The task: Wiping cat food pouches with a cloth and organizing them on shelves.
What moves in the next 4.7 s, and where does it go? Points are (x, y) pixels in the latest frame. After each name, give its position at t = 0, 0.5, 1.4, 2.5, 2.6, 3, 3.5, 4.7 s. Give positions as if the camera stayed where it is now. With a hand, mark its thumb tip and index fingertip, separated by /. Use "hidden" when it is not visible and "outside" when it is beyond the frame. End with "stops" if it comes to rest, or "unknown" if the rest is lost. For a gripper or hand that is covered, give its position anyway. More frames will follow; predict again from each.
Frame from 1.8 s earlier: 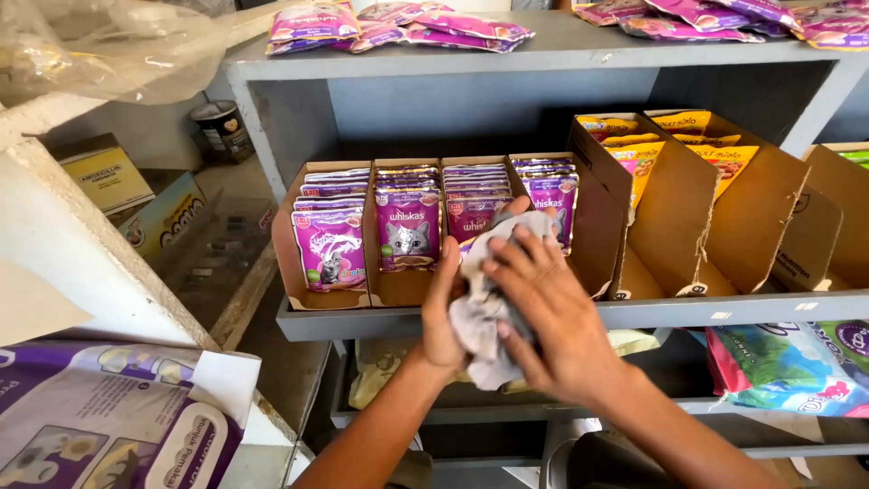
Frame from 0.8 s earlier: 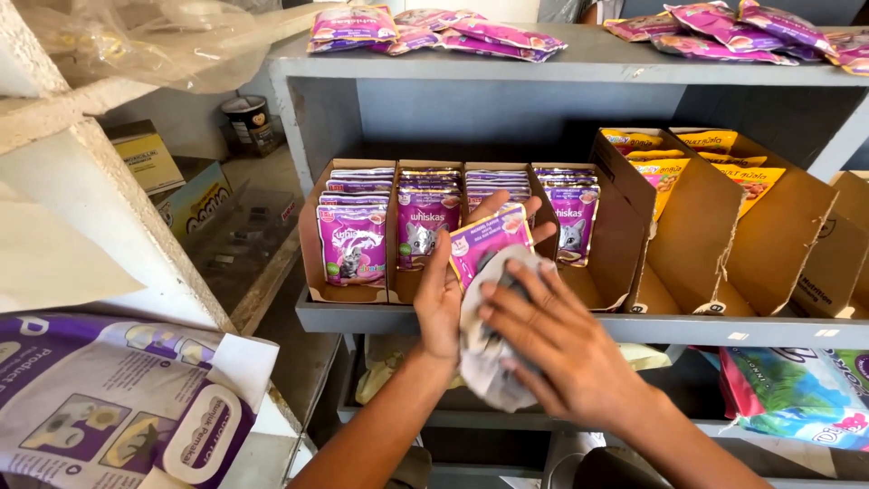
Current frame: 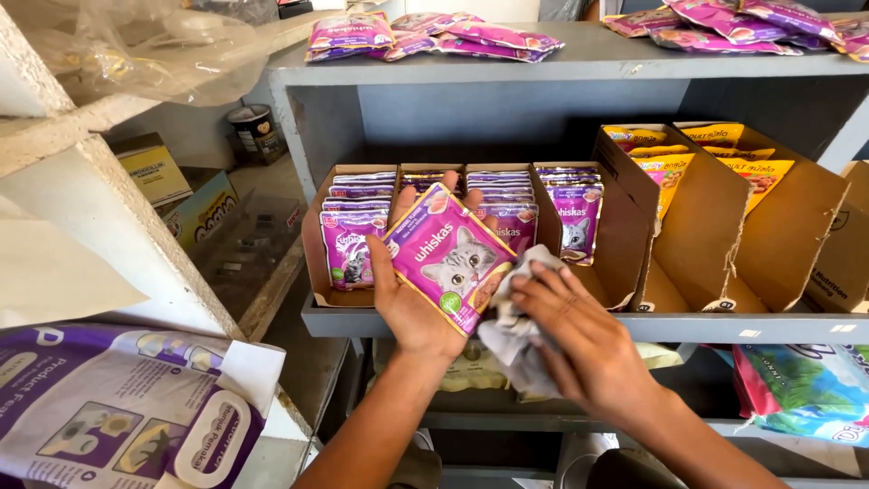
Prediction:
grey cloth with striped side: (520, 326) (498, 343) (521, 327) (651, 257) (581, 299) (525, 316) (531, 307) (530, 309)
purple Whiskas cat food pouch: (449, 258) (465, 261) (520, 251) (496, 268) (522, 283) (511, 250) hidden (509, 262)
left hand: (368, 236)/(409, 187) (390, 235)/(434, 187) (480, 247)/(540, 208) (451, 233)/(498, 185) (457, 240)/(532, 205) (475, 263)/(540, 225) (499, 268)/(564, 237) (441, 246)/(539, 210)
right hand: (532, 342)/(516, 295) (504, 373)/(484, 335) (518, 358)/(509, 295) (628, 280)/(654, 217) (544, 317)/(554, 241) (520, 368)/(515, 277) (534, 356)/(525, 270) (535, 348)/(528, 274)

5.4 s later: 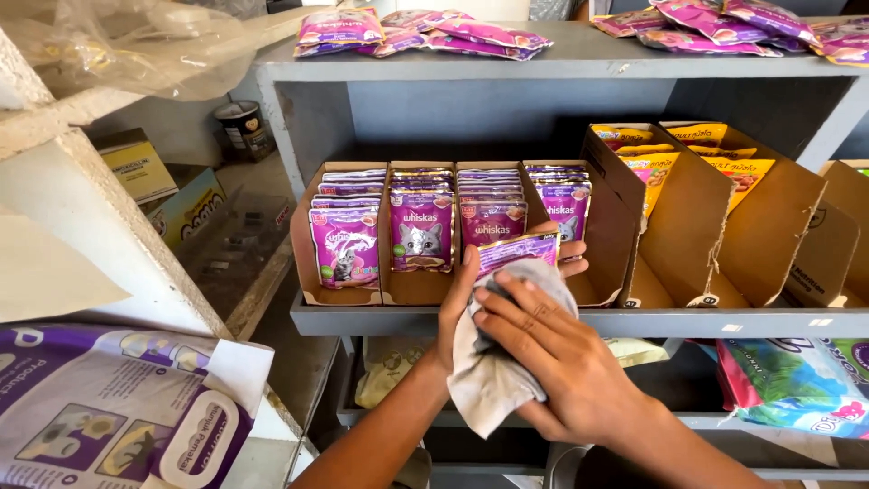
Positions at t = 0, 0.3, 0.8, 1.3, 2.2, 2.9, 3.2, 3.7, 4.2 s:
grey cloth with striped side: (500, 348) (490, 361) (502, 333) (515, 320) (483, 366) (476, 390) (479, 400) (508, 348) (527, 359)
purple Whiskas cat food pouch: (519, 261) (483, 263) (499, 255) (493, 260) (447, 260) (451, 262) (451, 262) (450, 266) (459, 272)
left hand: (472, 244)/(551, 229) (423, 233)/(503, 194) (442, 243)/(526, 209) (467, 253)/(515, 203) (377, 244)/(428, 187) (381, 245)/(437, 187) (377, 247)/(436, 188) (380, 243)/(443, 185) (391, 238)/(455, 187)
right hand: (505, 388)/(480, 318) (496, 402)/(470, 331) (500, 374)/(489, 290) (525, 359)/(505, 279) (494, 396)/(469, 326) (496, 428)/(464, 346) (499, 436)/(466, 354) (523, 384)/(501, 309) (538, 387)/(519, 314)

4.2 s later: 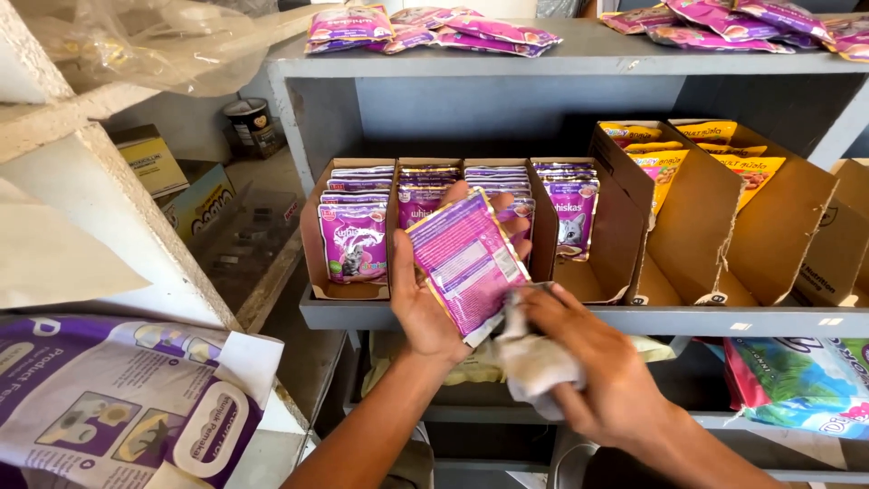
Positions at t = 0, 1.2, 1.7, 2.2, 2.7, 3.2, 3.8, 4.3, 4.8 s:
grey cloth with striped side: (535, 353) (535, 318) (514, 332) (529, 307) (578, 332) (522, 328) (546, 284) (581, 317) (602, 320)
purple Whiskas cat food pouch: (468, 266) hidden (520, 258) (499, 266) (543, 265) (545, 250) (509, 247) (504, 255) (546, 255)
left hand: (401, 233)/(464, 182) (505, 265)/(573, 241) (487, 261)/(556, 228) (489, 267)/(537, 263) (518, 274)/(491, 198) (474, 251)/(534, 239) (465, 248)/(530, 276) (476, 255)/(483, 224) (539, 264)/(543, 199)
right hand: (546, 382)/(528, 309) (524, 333)/(526, 267) (495, 386)/(475, 332) (527, 334)/(525, 269) (587, 326)/(581, 290) (501, 380)/(505, 294) (520, 336)/(522, 261) (550, 312)/(562, 268) (589, 317)/(602, 286)

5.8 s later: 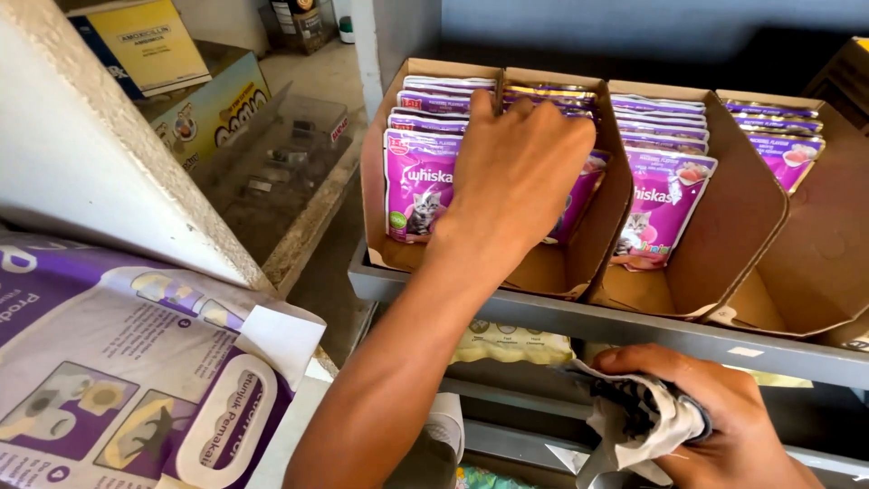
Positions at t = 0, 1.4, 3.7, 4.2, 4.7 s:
grey cloth with striped side: (638, 428) (605, 462) hidden hidden (673, 369)
purple Whiskas cat food pouch: (573, 197) (539, 172) stops
left hand: (540, 159)/(553, 163) (547, 256)/(538, 260) unknown
right hand: (619, 432)/(612, 366) outside/(577, 423) outside outside unknown

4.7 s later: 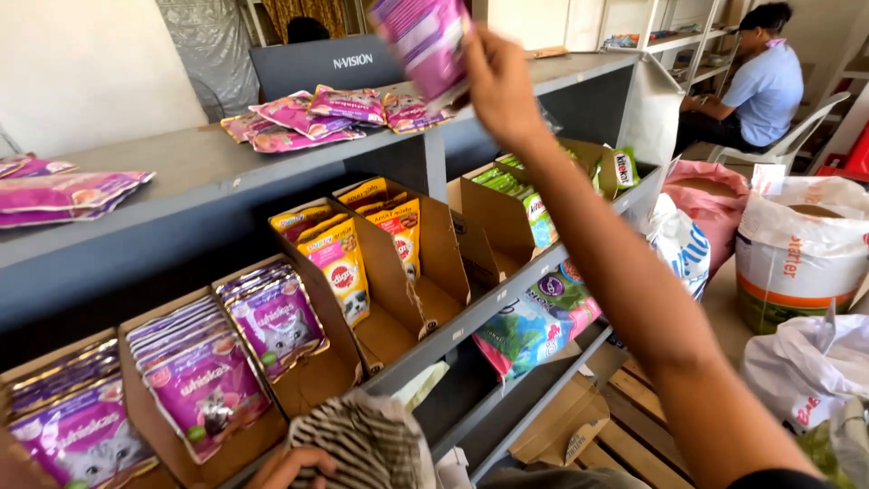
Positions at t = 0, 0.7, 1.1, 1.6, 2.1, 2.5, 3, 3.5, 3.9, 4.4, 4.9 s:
grey cloth with striped side: (360, 446) outside (260, 381) (313, 392) (315, 405) (257, 411) (309, 322) outside outside outside outside
purple Whiskas cat food pouch: (424, 43) (207, 429) (174, 488) (237, 452) (243, 461) (194, 470) (163, 426) (168, 418) (172, 411) (177, 404) hidden
left hand: (320, 479)/(326, 471) (164, 488)/(196, 447) (180, 460)/(192, 452) (199, 471)/(217, 448) (216, 479)/(236, 461) outside/(163, 458) (127, 448)/(143, 406) outside/(159, 410) (129, 473)/(212, 403) (96, 473)/(215, 391) (163, 460)/(223, 387)
right hand: (464, 33)/(444, 54) (271, 419)/(234, 435) outside (350, 446)/(358, 405) unknown

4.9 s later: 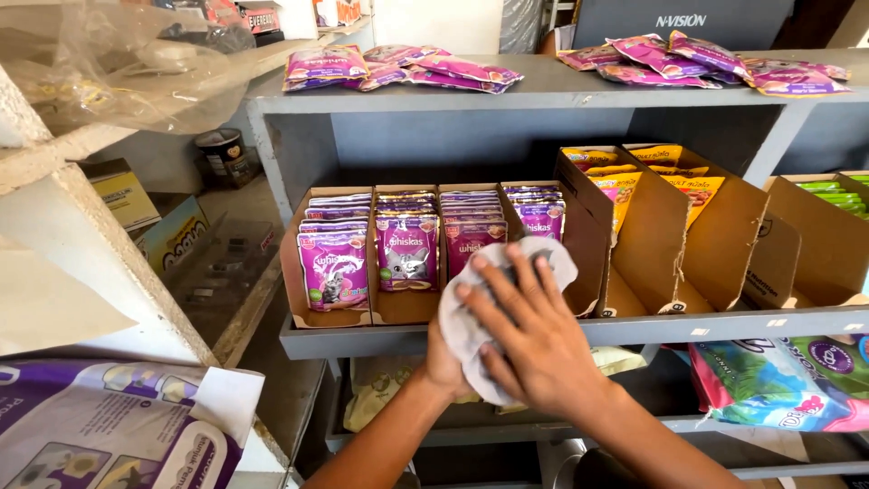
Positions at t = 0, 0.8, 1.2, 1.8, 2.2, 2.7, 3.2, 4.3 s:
grey cloth with striped side: (497, 312) (494, 315) (491, 334) (492, 323) (484, 326) (504, 309) (470, 344) (484, 356)
purple Whiskas cat food pouch: hidden hidden (490, 261) (498, 257) (486, 268) (471, 283) (454, 268) (442, 271)
left hand: (459, 281)/(503, 258) (460, 271)/(521, 261) (451, 278)/(519, 269) (460, 280)/(523, 258) (453, 272)/(505, 247) (460, 277)/(510, 255) (388, 254)/(468, 214) (370, 260)/(446, 216)
right hand: (482, 346)/(466, 284) (482, 348)/(477, 281) (495, 359)/(479, 302) (490, 352)/(480, 291) (483, 360)/(469, 299) (500, 334)/(494, 272) (472, 377)/(453, 322) (497, 363)/(480, 315)

